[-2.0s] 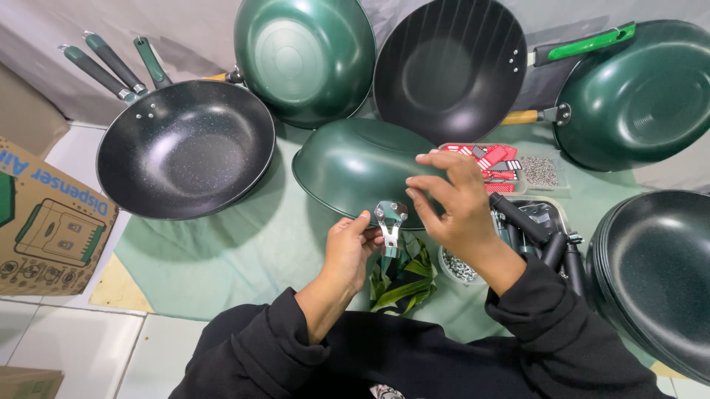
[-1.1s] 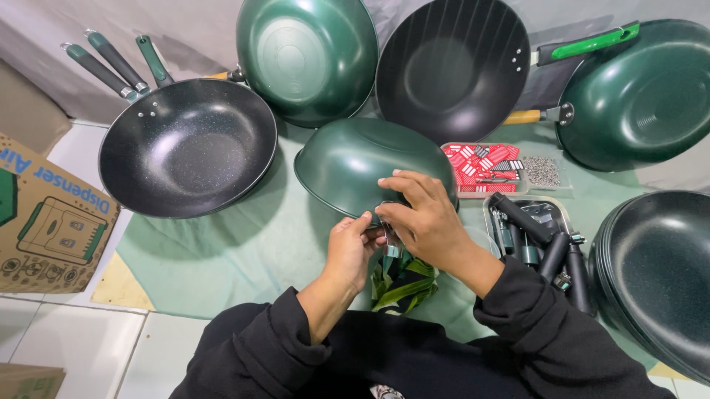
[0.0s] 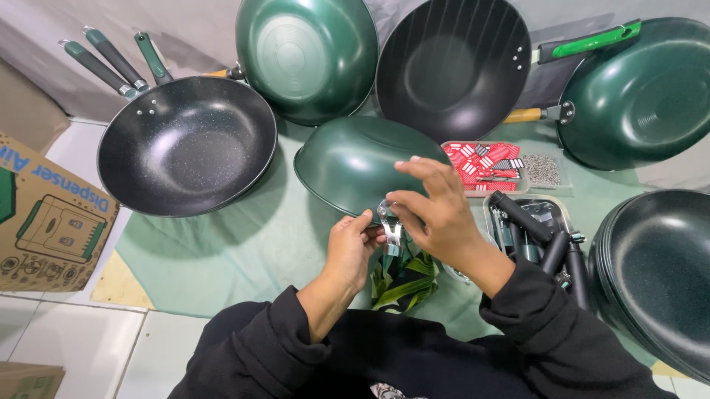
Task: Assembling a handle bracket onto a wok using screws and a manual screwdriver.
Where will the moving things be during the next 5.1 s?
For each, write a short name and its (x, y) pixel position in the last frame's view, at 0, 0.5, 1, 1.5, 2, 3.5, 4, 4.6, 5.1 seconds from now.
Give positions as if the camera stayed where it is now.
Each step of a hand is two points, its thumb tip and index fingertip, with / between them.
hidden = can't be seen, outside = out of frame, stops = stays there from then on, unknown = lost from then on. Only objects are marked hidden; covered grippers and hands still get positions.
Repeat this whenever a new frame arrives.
right hand: (391, 200)/(389, 197) (381, 210)/(380, 210) (378, 211)/(383, 208) (406, 186)/(409, 185) (383, 210)/(381, 205) (388, 203)/(386, 200) (383, 207)/(381, 209) (389, 198)/(393, 196) (391, 197)/(390, 196)

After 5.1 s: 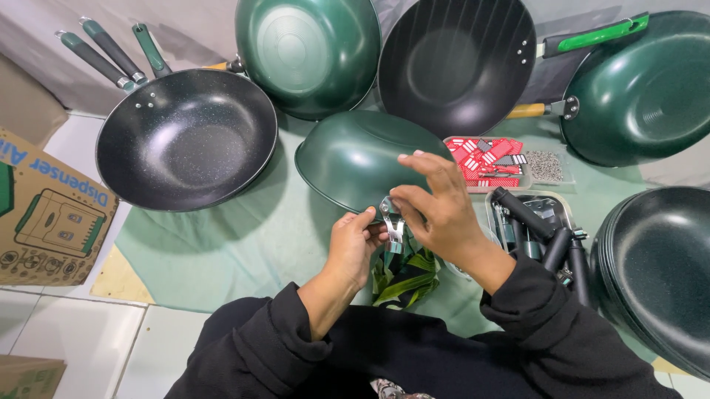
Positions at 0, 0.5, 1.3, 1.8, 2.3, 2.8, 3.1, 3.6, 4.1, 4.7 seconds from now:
right hand: (394, 194)/(393, 193) (383, 206)/(383, 204) (399, 190)/(404, 187) (397, 190)/(398, 190) (384, 206)/(383, 204) (382, 206)/(387, 205) (392, 195)/(392, 187) (390, 200)/(387, 199) (383, 206)/(382, 207) (391, 194)/(397, 193)

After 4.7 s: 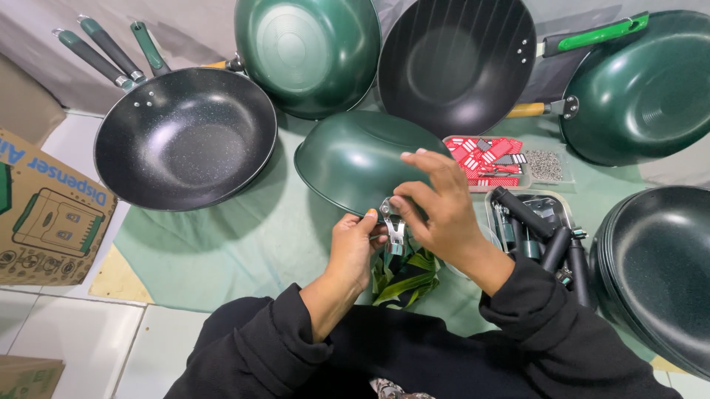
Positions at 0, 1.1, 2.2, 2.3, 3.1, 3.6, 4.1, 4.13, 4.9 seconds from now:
right hand: (391, 194)/(398, 193) (379, 208)/(388, 208) (385, 207)/(383, 208) (385, 207)/(384, 208) (387, 199)/(398, 199) (387, 204)/(385, 204) (380, 207)/(385, 207) stops

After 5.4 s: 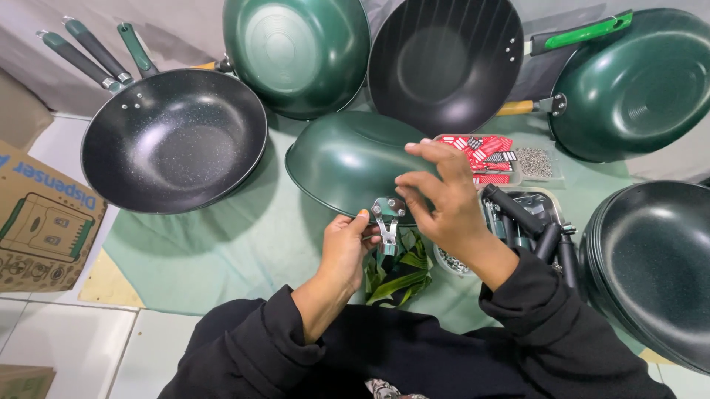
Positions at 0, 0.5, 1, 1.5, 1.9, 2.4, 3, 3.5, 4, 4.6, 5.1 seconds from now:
right hand: (396, 183)/(397, 182) (375, 205)/(376, 207) (371, 207)/(376, 207) (370, 207)/(379, 208) (391, 190)/(392, 188) (372, 208)/(375, 209) (369, 207)/(379, 208) (367, 210)/(379, 208) (366, 209)/(381, 206) (367, 207)/(382, 206) (401, 187)/(407, 186)

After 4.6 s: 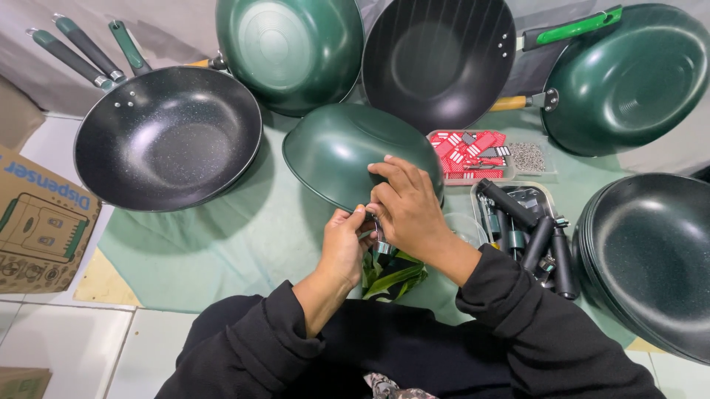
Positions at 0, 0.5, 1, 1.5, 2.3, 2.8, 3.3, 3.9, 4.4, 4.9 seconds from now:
green wok with metal handle bracket: (362, 156) (363, 159) (364, 158) (359, 162) (363, 154) (359, 136) (362, 181) (358, 191) (366, 191) (370, 190)
left hand: (359, 208)/(364, 209) (361, 206)/(365, 209) (362, 207)/(365, 209) (366, 206)/(365, 206) (389, 186)/(386, 179) (416, 176)/(413, 158) (418, 239)/(418, 214) (397, 256)/(403, 241) (431, 247)/(434, 231) (476, 272)/(479, 256)
right hand: (362, 202)/(377, 201) (395, 182)/(401, 181) (388, 199)/(390, 198) (405, 198)/(388, 183) (413, 215)/(418, 163) (420, 213)/(432, 183) (417, 218)/(422, 208) (423, 227)/(430, 215) (496, 220)/(486, 213) (496, 251)/(496, 238)

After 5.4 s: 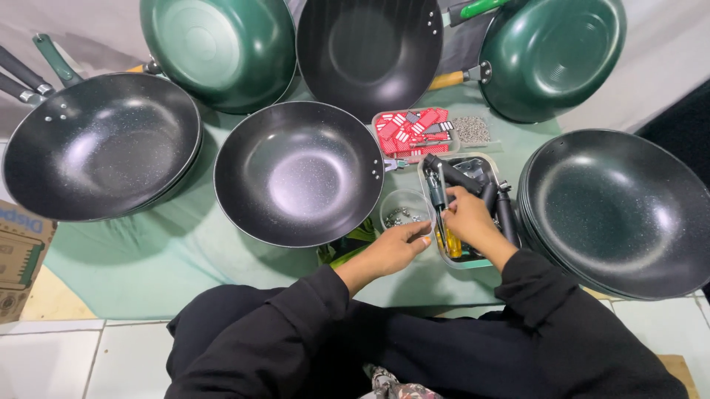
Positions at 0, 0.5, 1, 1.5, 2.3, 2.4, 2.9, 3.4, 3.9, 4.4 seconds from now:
yellow-handled screwdriver: (450, 231) (427, 191) (347, 165) (328, 169) (328, 166) (327, 167) (328, 165) (330, 165) (330, 160) (331, 159)
small metal wrench: (443, 229) (420, 157) (419, 149) (400, 164) (400, 168) (399, 169) (400, 170) (399, 169) (394, 170) (393, 169)
left hand: (426, 242)/(429, 225) (413, 207)/(406, 181) (341, 190)/(339, 173) (314, 194)/(321, 177) (317, 195)/(324, 180) (317, 195)/(324, 179) (318, 195)/(326, 180) (316, 194)/(326, 178) (311, 183)/(326, 172) (313, 181)/(317, 169)
right hand: (444, 214)/(448, 195) (410, 182)/(423, 146) (408, 155)/(410, 143) (388, 170)/(391, 161) (386, 174)/(389, 170) (385, 174)/(388, 171) (383, 179)/(388, 171) (384, 178)/(389, 171) (387, 172)/(389, 174) (387, 173)/(389, 173)

